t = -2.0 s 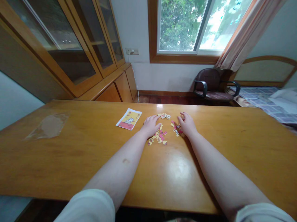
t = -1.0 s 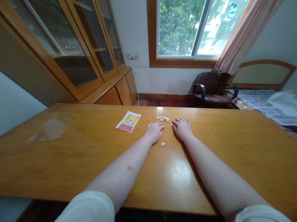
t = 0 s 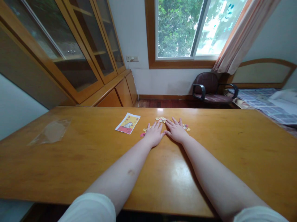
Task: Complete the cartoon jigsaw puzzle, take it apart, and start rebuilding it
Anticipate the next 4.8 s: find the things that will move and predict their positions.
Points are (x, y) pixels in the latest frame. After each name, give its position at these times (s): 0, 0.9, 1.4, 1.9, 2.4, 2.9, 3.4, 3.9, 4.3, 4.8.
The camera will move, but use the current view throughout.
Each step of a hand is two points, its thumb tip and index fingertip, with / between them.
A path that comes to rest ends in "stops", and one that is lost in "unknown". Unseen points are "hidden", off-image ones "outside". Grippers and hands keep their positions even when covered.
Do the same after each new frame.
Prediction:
bunch of multicolored jigsaw pieces: (185, 128) (172, 125) (184, 128) (173, 126) (184, 128) (186, 128) (185, 127) (179, 127) stops
small bunch of mostly yellow jigsaw pieces: (161, 119) (161, 119) (161, 119) (161, 119) (161, 119) (161, 119) (161, 119) (161, 126) (162, 132) (162, 141)
left hand: (166, 133)/(163, 124) (164, 133)/(160, 124) (165, 133)/(161, 124) (164, 133)/(161, 124) (164, 133)/(161, 124) (164, 133)/(161, 124) (163, 131)/(159, 122) (158, 130)/(160, 125) (154, 129)/(154, 123) (151, 126)/(151, 126)
right hand: (164, 131)/(165, 122) (174, 125)/(171, 125) (167, 128)/(166, 126) (171, 125)/(171, 125) (164, 131)/(164, 125) (170, 126)/(169, 126) (167, 127)/(167, 121) (153, 123)/(153, 117) (156, 128)/(156, 123) (164, 137)/(159, 135)

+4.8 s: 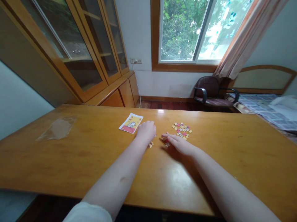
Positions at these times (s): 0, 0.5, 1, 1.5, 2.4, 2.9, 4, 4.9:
small bunch of mostly yellow jigsaw pieces: (165, 141) (169, 140) (167, 140) (169, 140) (171, 140) (170, 140) (171, 141) (169, 142)
left hand: (154, 126)/(154, 126) (165, 140)/(165, 136) (164, 139)/(165, 137) (166, 138)/(167, 137) (160, 134)/(162, 135) (160, 135)/(162, 136) (159, 135)/(163, 136) (165, 138)/(168, 140)
right hand: (167, 137)/(162, 136) (173, 134)/(172, 133) (170, 137)/(169, 137) (170, 137)/(170, 138) (177, 131)/(177, 132) (173, 134)/(171, 138) (175, 136)/(174, 137) (170, 139)/(168, 138)

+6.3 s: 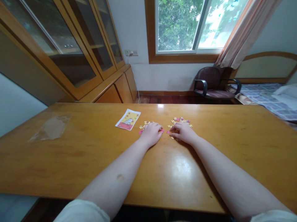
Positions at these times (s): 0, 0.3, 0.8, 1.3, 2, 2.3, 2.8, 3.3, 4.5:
bunch of yellow and pink jigsaw pieces: (144, 127) (147, 128) (145, 127) (145, 127) (145, 127) (145, 127) (157, 129) stops
bunch of multicolored jigsaw pieces: (180, 121) (176, 125) (178, 123) (175, 125) (170, 119) (167, 117) (171, 115) (168, 116) (172, 116)
left hand: (162, 132)/(162, 130) (168, 144)/(173, 139) (164, 134)/(164, 135) (162, 131)/(163, 133) (162, 130)/(164, 131) (162, 130)/(164, 132) (155, 126)/(157, 124) (155, 126)/(155, 122) (154, 125)/(150, 119)
right hand: (170, 134)/(171, 133) (175, 129)/(176, 129) (175, 140)/(178, 140) (172, 133)/(178, 118) (166, 122)/(173, 113) (163, 121)/(169, 111) (160, 124)/(159, 119) (164, 121)/(172, 110) unknown

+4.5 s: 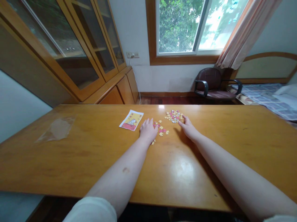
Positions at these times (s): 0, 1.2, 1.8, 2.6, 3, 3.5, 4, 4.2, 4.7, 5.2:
bunch of yellow and pink jigsaw pieces: (160, 129) (164, 135) stops
left hand: (157, 125)/(153, 120) (156, 123)/(156, 121) (158, 121)/(162, 120) (155, 129)/(154, 129) (153, 133)/(151, 132) (153, 133)/(151, 132) (155, 132)/(151, 132) (152, 133)/(152, 132) (160, 137)/(160, 136) (159, 136)/(163, 136)

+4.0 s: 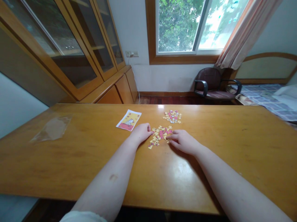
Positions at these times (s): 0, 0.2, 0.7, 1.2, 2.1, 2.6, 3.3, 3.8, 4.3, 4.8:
left hand: (152, 133)/(149, 132) (150, 133)/(150, 132) (157, 138)/(157, 137) (156, 137)/(161, 137) (158, 137)/(163, 135) (162, 143)/(163, 140) (164, 144)/(166, 143) (154, 134)/(154, 134) (146, 133)/(149, 134) (147, 131)/(148, 133)
right hand: (170, 141)/(166, 140) (171, 142)/(168, 143) (165, 150)/(161, 140) (165, 143)/(165, 135) (176, 132)/(176, 135) (174, 143)/(172, 145) (174, 138)/(169, 138) (175, 137)/(170, 137) (169, 145)/(163, 144) (160, 161)/(155, 146)

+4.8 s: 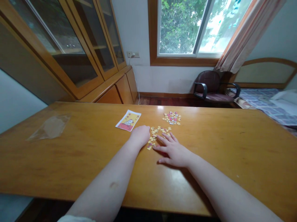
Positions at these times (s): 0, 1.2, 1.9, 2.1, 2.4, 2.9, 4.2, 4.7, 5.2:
bunch of yellow and pink jigsaw pieces: (157, 136) (159, 135) (157, 135) (158, 136) (160, 136) (160, 134) (155, 128) stops
left hand: (146, 132)/(147, 133) (152, 132)/(153, 132) (144, 138)/(146, 139) (149, 136)/(150, 137) (154, 137)/(154, 139) (156, 137)/(156, 135) (159, 137)/(159, 126) (146, 140)/(146, 137) (147, 140)/(149, 138)
right hand: (159, 162)/(154, 147) (163, 144)/(163, 131) (164, 143)/(162, 138) (164, 142)/(162, 135) (164, 142)/(163, 143) (164, 141)/(163, 134) (166, 138)/(167, 134) (173, 135)/(175, 136) (177, 134)/(177, 136)

